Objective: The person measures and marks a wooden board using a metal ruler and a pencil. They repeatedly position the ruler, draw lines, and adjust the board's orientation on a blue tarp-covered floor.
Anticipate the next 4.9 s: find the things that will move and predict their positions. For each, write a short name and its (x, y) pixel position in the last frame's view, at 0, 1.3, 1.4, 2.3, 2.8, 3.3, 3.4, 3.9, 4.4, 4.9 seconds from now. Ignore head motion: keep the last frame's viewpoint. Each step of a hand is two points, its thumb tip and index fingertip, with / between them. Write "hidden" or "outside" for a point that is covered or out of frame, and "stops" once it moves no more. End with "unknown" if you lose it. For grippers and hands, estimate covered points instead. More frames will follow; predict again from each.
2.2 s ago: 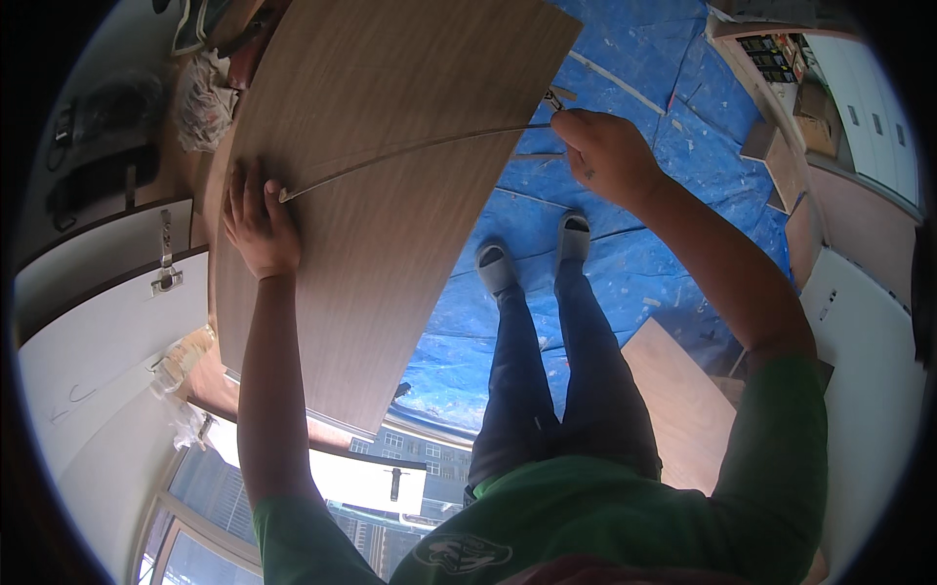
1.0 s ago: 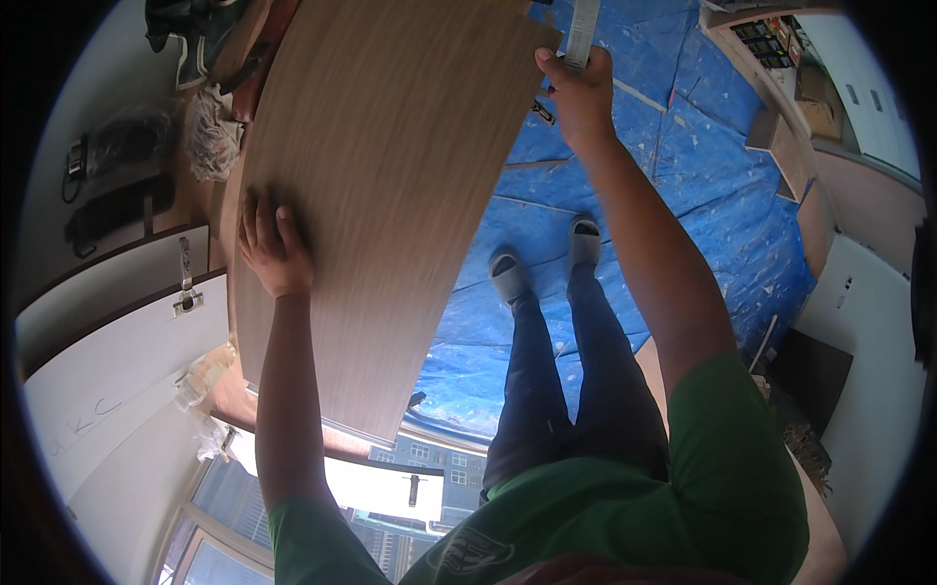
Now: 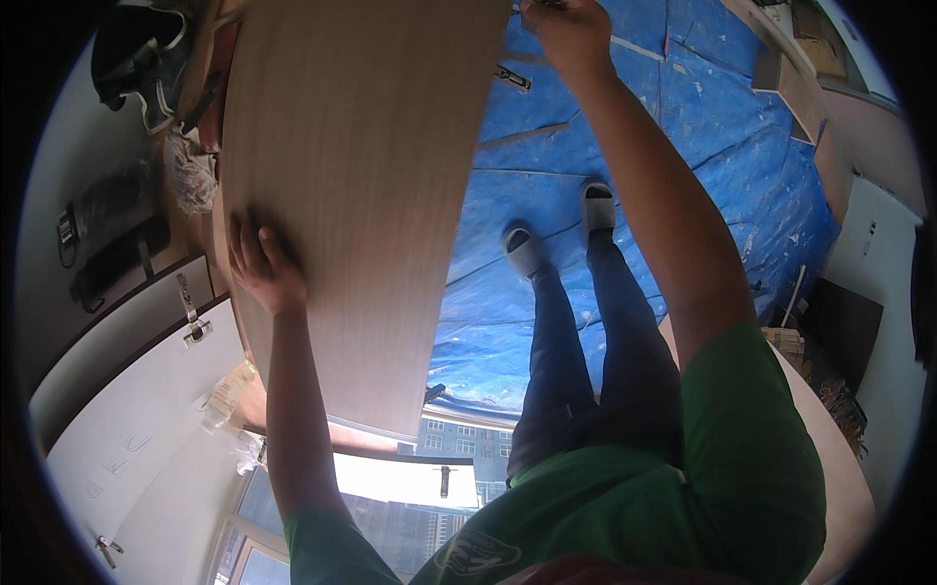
long steel ruler: hidden (343, 102) (354, 207) (338, 276) (334, 263) (330, 250) (329, 251) (325, 253) (484, 189) (359, 374)
left hand: (264, 227)/(246, 210) (267, 227)/(244, 211) (267, 228)/(244, 211) (263, 217)/(238, 205) (264, 204)/(235, 195) (261, 206)/(235, 197) (260, 206)/(234, 198) (260, 204)/(231, 195) stops
right hand: (532, 8)/(536, 15) (505, 131)/(498, 123) (498, 192)/(487, 184) (473, 259)/(458, 253) (526, 96)/(521, 86) (479, 258)/(476, 256) (500, 186)/(504, 187) (468, 286)/(472, 289) (490, 202)/(494, 207) (463, 352)/(460, 356)

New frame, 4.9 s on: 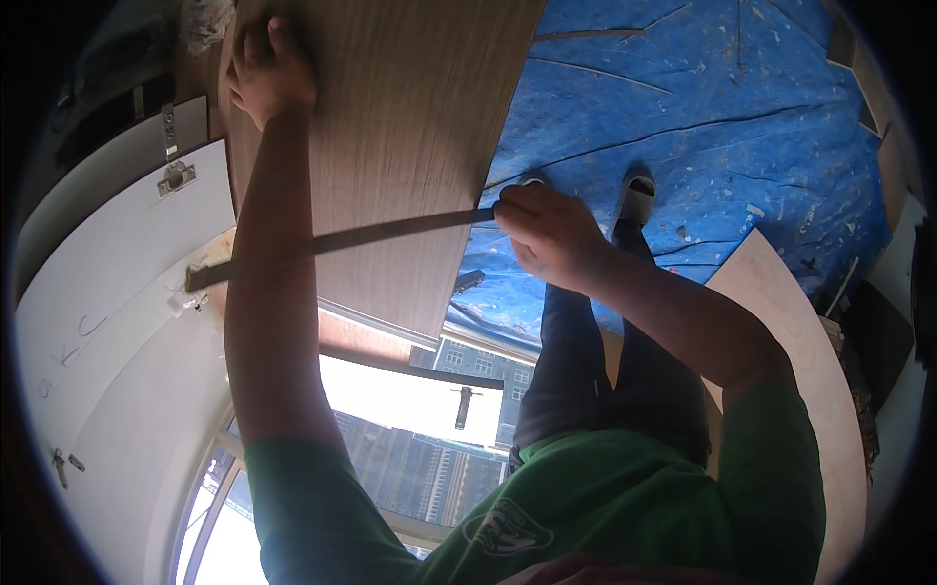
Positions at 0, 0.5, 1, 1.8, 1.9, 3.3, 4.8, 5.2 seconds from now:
long steel ruler: (366, 234) (372, 154) (385, 75) (408, 66) (401, 71) outside (760, 290) (803, 264)
left hand: (277, 22)/(250, 24) (273, 27)/(244, 29) (277, 25)/(254, 28) (276, 36)/(251, 32) (274, 39)/(249, 34) (259, 38)/(240, 34) outside unknown
right hand: (516, 219)/(514, 217) outside (557, 113)/(548, 106) (574, 91)/(560, 77) (562, 118)/(550, 105) (556, 3)/(552, 12) (746, 333)/(744, 338) (786, 316)/(782, 322)

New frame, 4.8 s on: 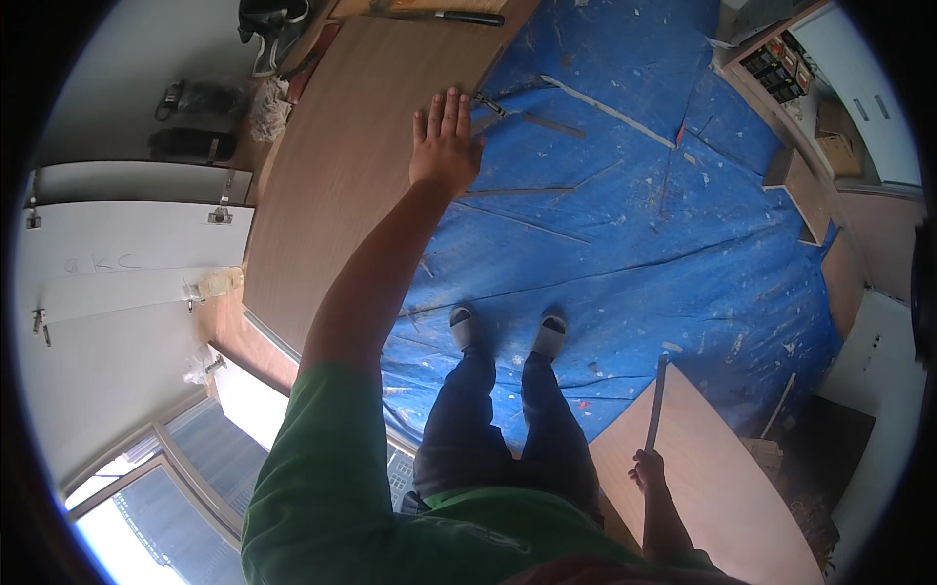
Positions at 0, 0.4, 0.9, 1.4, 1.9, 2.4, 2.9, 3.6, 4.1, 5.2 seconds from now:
long steel ruler: (654, 414) (694, 384) (715, 246) (665, 114) (609, 112) (427, 255) (374, 300) (361, 347) (386, 367) hidden
left hand: (480, 137)/(462, 95) (522, 77)/(510, 42) (516, 63)/(517, 67) (546, 154)/(532, 141) (631, 135)/(619, 138) (424, 250)/(398, 246) (358, 297)/(348, 312) (359, 346)/(362, 341) (361, 378)/(364, 373) (355, 378)/(361, 374)
right hand: (638, 452)/(636, 457) (673, 431)/(669, 437) (715, 317)/(714, 327) (726, 162)/(731, 162) (612, 95)/(606, 86) (327, 164)/(304, 158) stops

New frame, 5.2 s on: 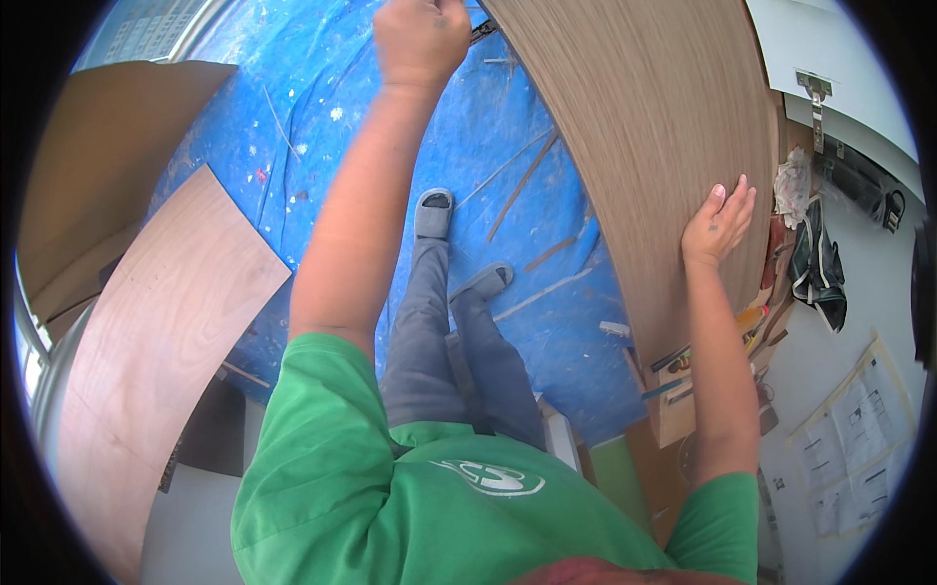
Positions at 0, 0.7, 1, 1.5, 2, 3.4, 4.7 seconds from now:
long steel ruler: hidden hidden hidden (487, 2) hidden hidden (467, 62)
left hand: outside (478, 31)/(475, 22) outside (451, 19)/(455, 19) outside outside/(436, 3) outside

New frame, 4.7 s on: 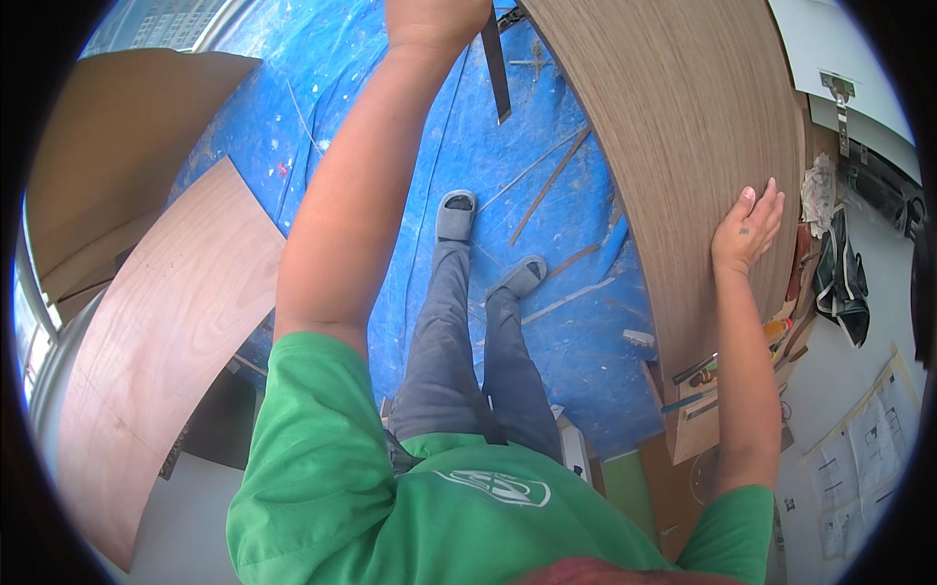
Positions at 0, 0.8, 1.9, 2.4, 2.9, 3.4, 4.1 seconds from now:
long steel ruler: (493, 51) (520, 96) (523, 14) (494, 109) (520, 72) (549, 35) hidden
left hand: outside (514, 7)/(508, 17) outside (489, 12)/(484, 16) outside/(507, 8) (531, 66)/(534, 60) (546, 102)/(549, 94)

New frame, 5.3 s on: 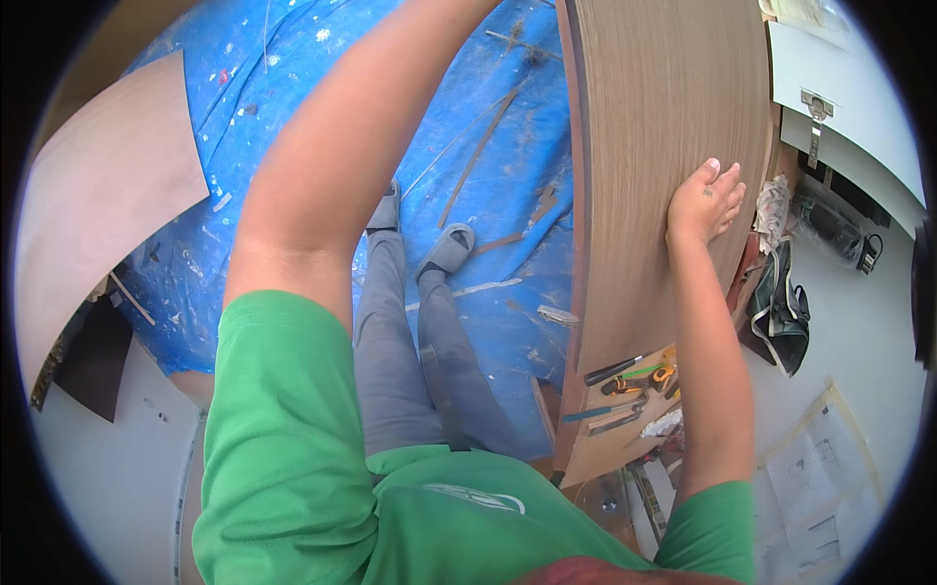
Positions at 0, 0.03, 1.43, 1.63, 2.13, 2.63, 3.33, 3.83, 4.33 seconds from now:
long steel ruler: hidden hidden (526, 235) (547, 69) (534, 108) (521, 144) (496, 166) (515, 186) (532, 203)
left hand: outside outside (549, 244)/(564, 228) (548, 92)/(544, 82) outside (557, 141)/(568, 132) (533, 171)/(540, 164) outside (550, 215)/(564, 209)

